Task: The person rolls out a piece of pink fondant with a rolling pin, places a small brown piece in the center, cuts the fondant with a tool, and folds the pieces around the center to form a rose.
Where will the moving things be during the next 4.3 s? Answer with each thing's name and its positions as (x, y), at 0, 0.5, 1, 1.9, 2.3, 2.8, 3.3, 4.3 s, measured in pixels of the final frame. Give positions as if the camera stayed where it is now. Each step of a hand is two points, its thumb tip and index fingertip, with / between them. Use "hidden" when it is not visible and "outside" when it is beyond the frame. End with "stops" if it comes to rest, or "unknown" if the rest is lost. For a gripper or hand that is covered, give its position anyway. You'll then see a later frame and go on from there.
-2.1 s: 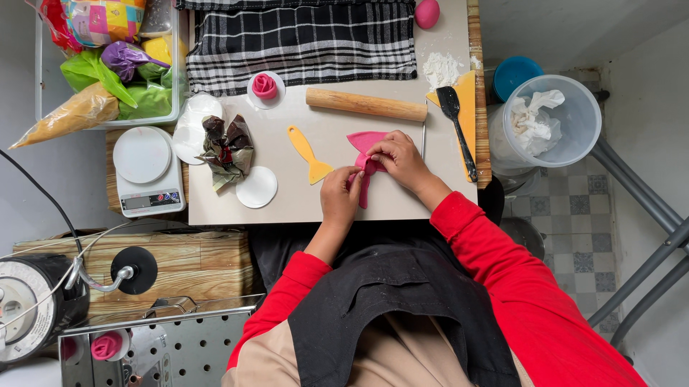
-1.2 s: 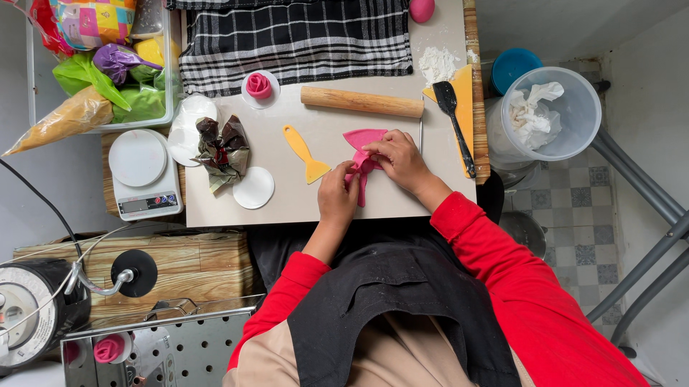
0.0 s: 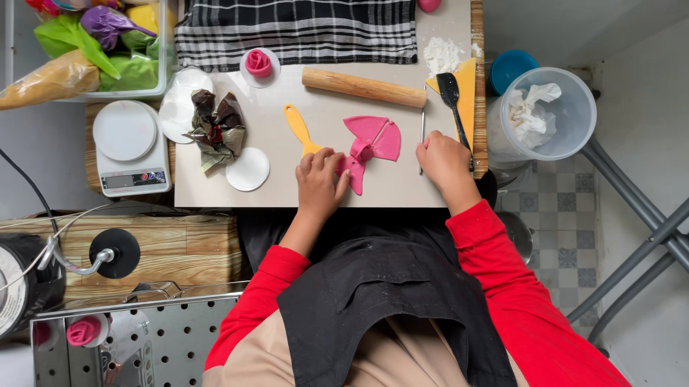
pink fondant piece cut into petals: (364, 148) (360, 151) (356, 155) (351, 156) (352, 155) stops
thin metal rod: (423, 129) (409, 152) (296, 245) (259, 221) (265, 219) (257, 225) (262, 260) (282, 242)
left hand: (348, 172)/(341, 157) (353, 182)/(347, 160) stops
right hand: (417, 147)/(430, 151) (433, 158)/(439, 160) (357, 166)/(358, 163) (348, 156)/(348, 156) (349, 161)/(349, 161) (350, 164)/(348, 164) (355, 188)/(352, 191) (364, 185)/(363, 189)

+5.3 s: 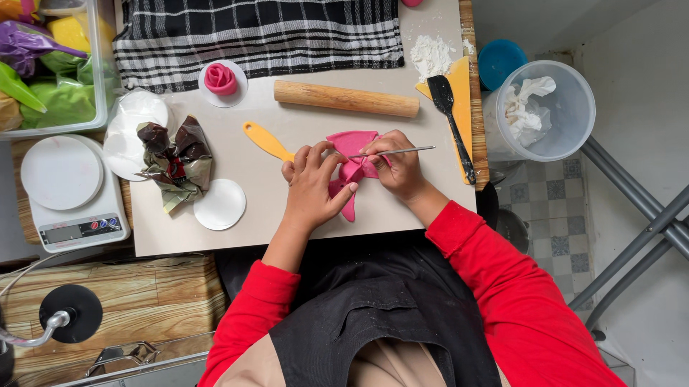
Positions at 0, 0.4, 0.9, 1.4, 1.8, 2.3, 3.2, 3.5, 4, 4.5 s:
thin metal rod: (393, 152) (396, 152) (391, 152) (397, 154) (393, 154) (400, 150) (401, 144) (411, 136) (403, 130) (399, 133)
right hand: (367, 159)/(367, 153) (371, 158)/(369, 154) (367, 160)/(367, 156) (371, 160)/(369, 156) (367, 160)/(364, 157) (375, 158)/(371, 154) (378, 155)/(375, 152) (395, 147)/(388, 147) (391, 141)/(386, 143) (385, 148)/(380, 150)

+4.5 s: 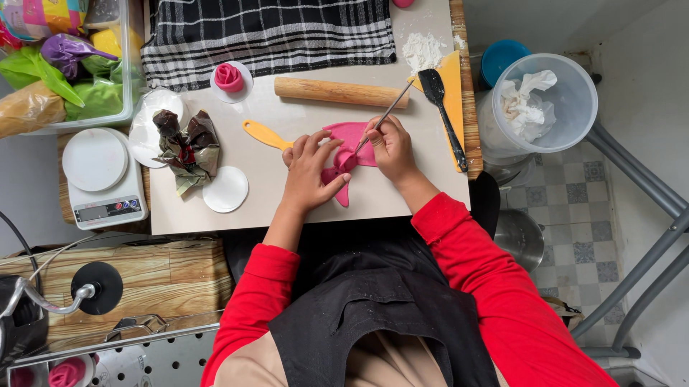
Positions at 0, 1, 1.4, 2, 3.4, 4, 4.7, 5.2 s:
thin metal rod: (383, 117) (359, 186) (356, 193) (356, 200) (416, 139) (380, 139) (380, 153) (376, 164)
left hand: (349, 179)/(343, 146) (324, 172)/(326, 171) (322, 172)/(325, 172) (319, 176)/(324, 170) (322, 170)/(322, 165) (369, 203)/(360, 168) (376, 211)/(353, 177) (375, 212)/(362, 177)
right hand: (369, 130)/(368, 134) (340, 190)/(349, 183) (336, 190)/(341, 187) (335, 188)/(337, 188) (413, 143)/(418, 120) (372, 138)/(376, 144) (380, 155)/(383, 158) (379, 163)/(380, 163)

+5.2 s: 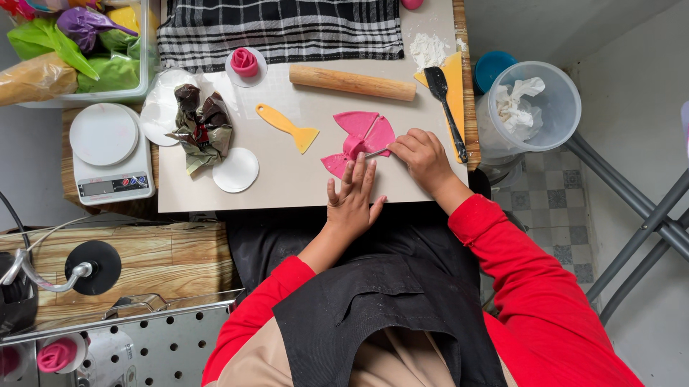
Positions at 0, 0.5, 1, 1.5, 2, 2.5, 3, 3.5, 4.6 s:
thin metal rod: (388, 151) (394, 154) (396, 159) (399, 168) (409, 151) (385, 132) (384, 129) (381, 120) (379, 110)
left hand: (384, 197)/(373, 163) (387, 197)/(379, 164) (388, 199)/(382, 169) (386, 199)/(384, 172) (377, 173)/(378, 148) (357, 143)/(360, 119) (359, 154)/(358, 121) (364, 152)/(355, 115) (361, 145)/(347, 105)
right hand: (393, 147)/(392, 149) (398, 157)/(394, 157) (401, 160)/(397, 160) (406, 163)/(414, 165) (423, 151)/(428, 154) (399, 139)/(397, 139) (400, 157)/(403, 133) (394, 142)/(403, 113) (399, 107)/(396, 104)

